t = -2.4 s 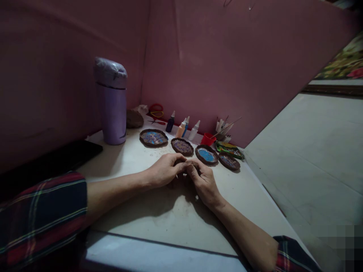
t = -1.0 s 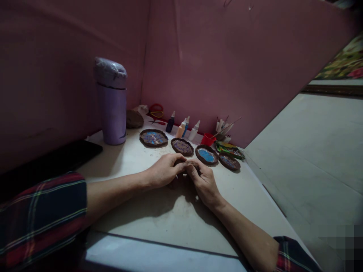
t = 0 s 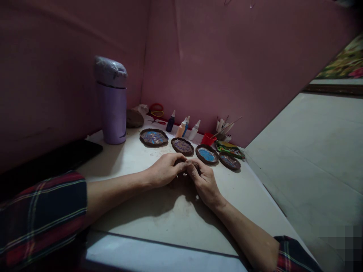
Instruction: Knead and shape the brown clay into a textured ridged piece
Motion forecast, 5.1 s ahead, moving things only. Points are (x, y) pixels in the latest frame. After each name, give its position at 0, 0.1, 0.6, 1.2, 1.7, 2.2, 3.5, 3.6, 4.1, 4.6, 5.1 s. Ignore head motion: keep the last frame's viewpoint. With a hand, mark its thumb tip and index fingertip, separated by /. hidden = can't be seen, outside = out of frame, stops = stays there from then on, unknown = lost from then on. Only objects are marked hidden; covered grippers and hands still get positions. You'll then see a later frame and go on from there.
left hand: (193, 164)/(191, 166) (193, 164)/(191, 166) (193, 164)/(191, 166) (192, 164)/(191, 167) (190, 163)/(192, 163) (191, 162)/(192, 163) (193, 161)/(193, 163) (193, 161)/(192, 163) (190, 160)/(190, 160) (187, 157)/(187, 158) (189, 156)/(187, 157)
right hand: (188, 165)/(183, 164) (188, 165)/(183, 164) (188, 165)/(183, 165) (187, 165)/(183, 164) (189, 164)/(185, 161) (187, 165)/(183, 162) (189, 165)/(184, 163) (189, 165)/(184, 163) (187, 167)/(184, 161) (187, 165)/(187, 158) (188, 167)/(188, 159)

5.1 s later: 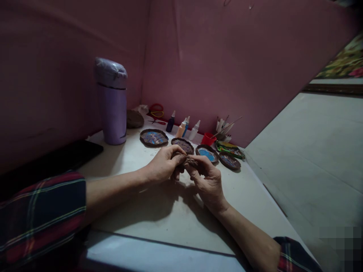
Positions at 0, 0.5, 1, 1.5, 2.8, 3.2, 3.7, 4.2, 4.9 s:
small brown clay piece: (188, 162) (187, 163) (187, 163) (184, 164) (188, 165) (183, 163) (183, 163) (186, 166) (189, 169)
left hand: (188, 156)/(187, 157) (189, 156)/(187, 159) (191, 153)/(187, 161) (197, 169)/(189, 162) (194, 158)/(190, 164) (196, 164)/(188, 164) (195, 167)/(186, 167) (196, 164)/(188, 166) (193, 161)/(188, 166)
right hand: (187, 167)/(188, 158) (186, 169)/(187, 161) (187, 167)/(187, 159) (185, 171)/(185, 162) (187, 170)/(186, 160) (184, 174)/(182, 164) stops

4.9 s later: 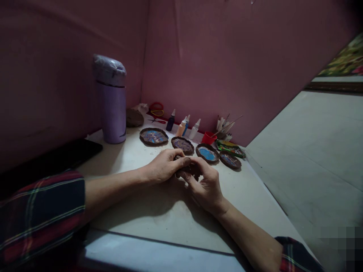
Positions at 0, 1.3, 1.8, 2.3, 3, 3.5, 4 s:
left hand: (193, 159)/(188, 165) (194, 166)/(189, 165) (192, 166)/(189, 165) (190, 166)/(186, 165) (190, 164)/(189, 163) (191, 163)/(188, 162) (188, 148)/(192, 159)

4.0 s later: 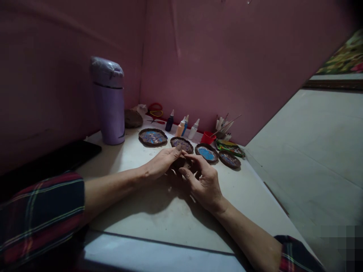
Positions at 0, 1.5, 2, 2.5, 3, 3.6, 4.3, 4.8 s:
left hand: (186, 148)/(191, 159) (191, 155)/(187, 160) (194, 158)/(189, 158) (196, 170)/(188, 165) (195, 178)/(186, 171) (193, 167)/(189, 174) (190, 166)/(192, 168) (191, 166)/(192, 167)
right hand: (183, 169)/(185, 155) (180, 172)/(186, 159) (183, 167)/(186, 156) (185, 173)/(186, 160) (181, 178)/(185, 167) (178, 175)/(184, 160) (179, 174)/(182, 156) (179, 172)/(183, 157)

